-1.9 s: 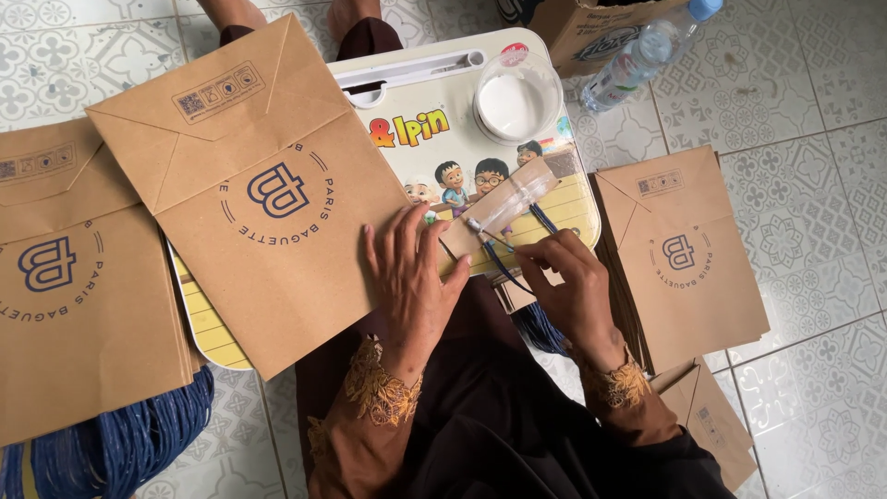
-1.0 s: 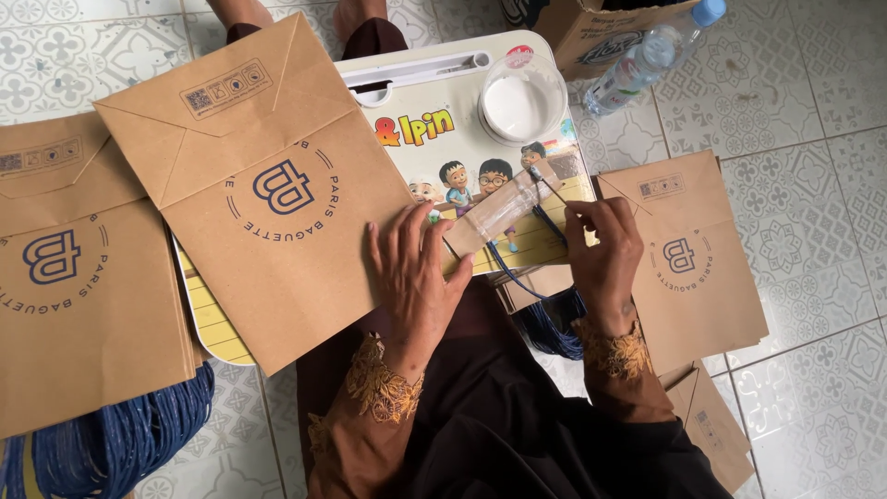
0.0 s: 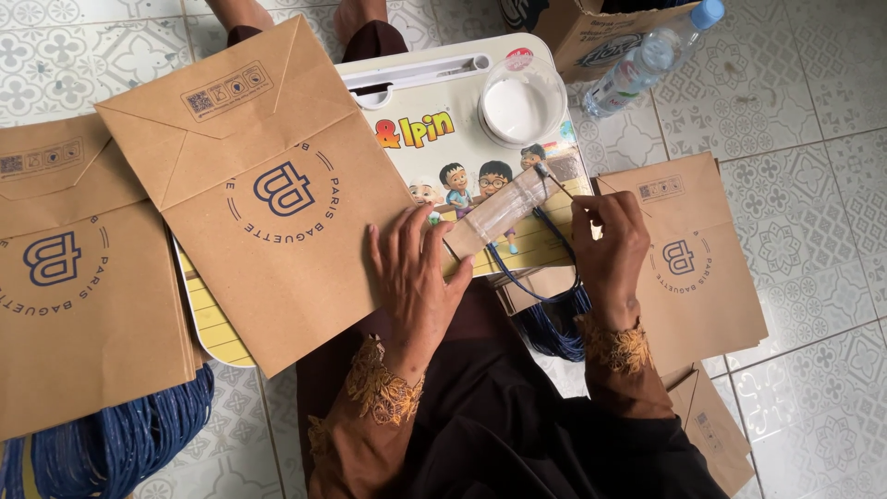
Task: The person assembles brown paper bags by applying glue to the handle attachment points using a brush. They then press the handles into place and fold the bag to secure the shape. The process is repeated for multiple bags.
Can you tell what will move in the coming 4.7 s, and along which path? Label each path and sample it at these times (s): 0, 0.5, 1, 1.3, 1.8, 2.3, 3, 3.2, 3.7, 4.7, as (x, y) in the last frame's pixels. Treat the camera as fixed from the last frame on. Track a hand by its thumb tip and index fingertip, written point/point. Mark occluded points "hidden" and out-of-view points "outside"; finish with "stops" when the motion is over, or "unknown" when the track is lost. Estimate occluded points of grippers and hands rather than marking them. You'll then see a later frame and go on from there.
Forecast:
thin glue brush: (561, 187) (566, 193) (552, 226) (565, 209) (486, 251) (483, 255) (494, 241) (485, 261) (510, 254) (492, 263)
right hand: (580, 208)/(577, 204) (580, 213)/(579, 208) (564, 238)/(565, 234) (583, 233)/(581, 228) (506, 270)/(502, 265) (504, 274)/(500, 268) (518, 256)/(514, 253) (512, 275)/(507, 274) (535, 267)/(531, 267) (515, 276)/(511, 275)

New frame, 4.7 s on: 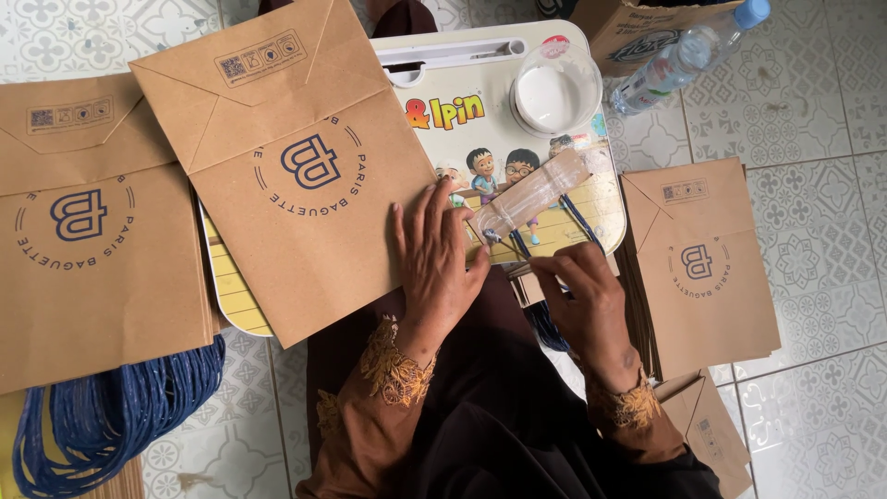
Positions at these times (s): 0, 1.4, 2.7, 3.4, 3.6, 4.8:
brown Paris Baguette paper bag: (294, 165) (294, 165) (303, 169) (299, 154) stops
thin glue brush: (514, 251) (581, 175) (575, 109) stops
blue cord handle with brown paper strip: (532, 201) (532, 201) (538, 207) (559, 291) (403, 361) (421, 269)
left hand: (481, 252)/(471, 218) (480, 253)/(470, 218) (336, 336)/(323, 279) (317, 264)/(324, 248) (308, 241)/(311, 262) (313, 225)/(299, 263)
right hand: (538, 266)/(534, 264) (605, 195)/(600, 188) (540, 261)/(545, 249) (638, 295)/(636, 296) (474, 337)/(473, 340) (492, 271)/(494, 276)

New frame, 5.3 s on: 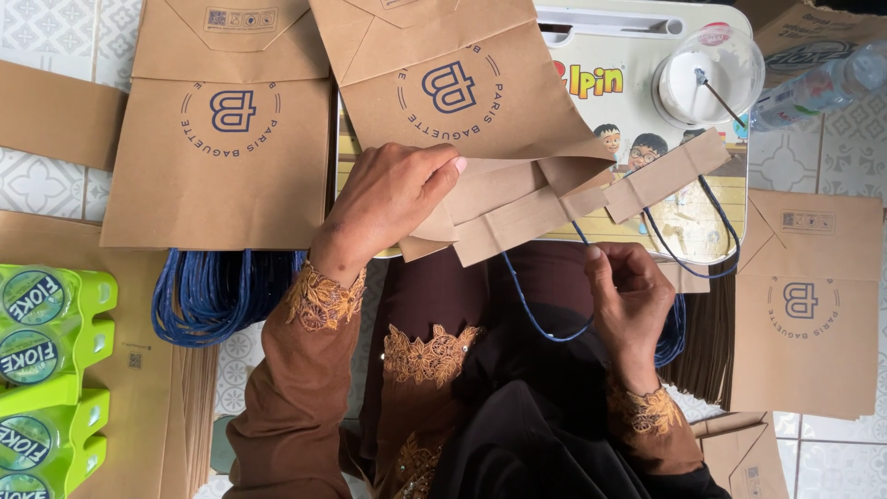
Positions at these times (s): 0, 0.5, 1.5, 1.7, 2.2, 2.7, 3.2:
blue cord handle with brown paper strip: (531, 222) (499, 203) (504, 214) stops
left hand: (458, 155)/(433, 192) (468, 177)/(451, 202) (483, 207)/(475, 200) stops
right hand: (594, 246)/(594, 252) (560, 229)/(558, 232) (554, 231)/(556, 228) (555, 231)/(557, 228) (560, 230)/(560, 227) stops

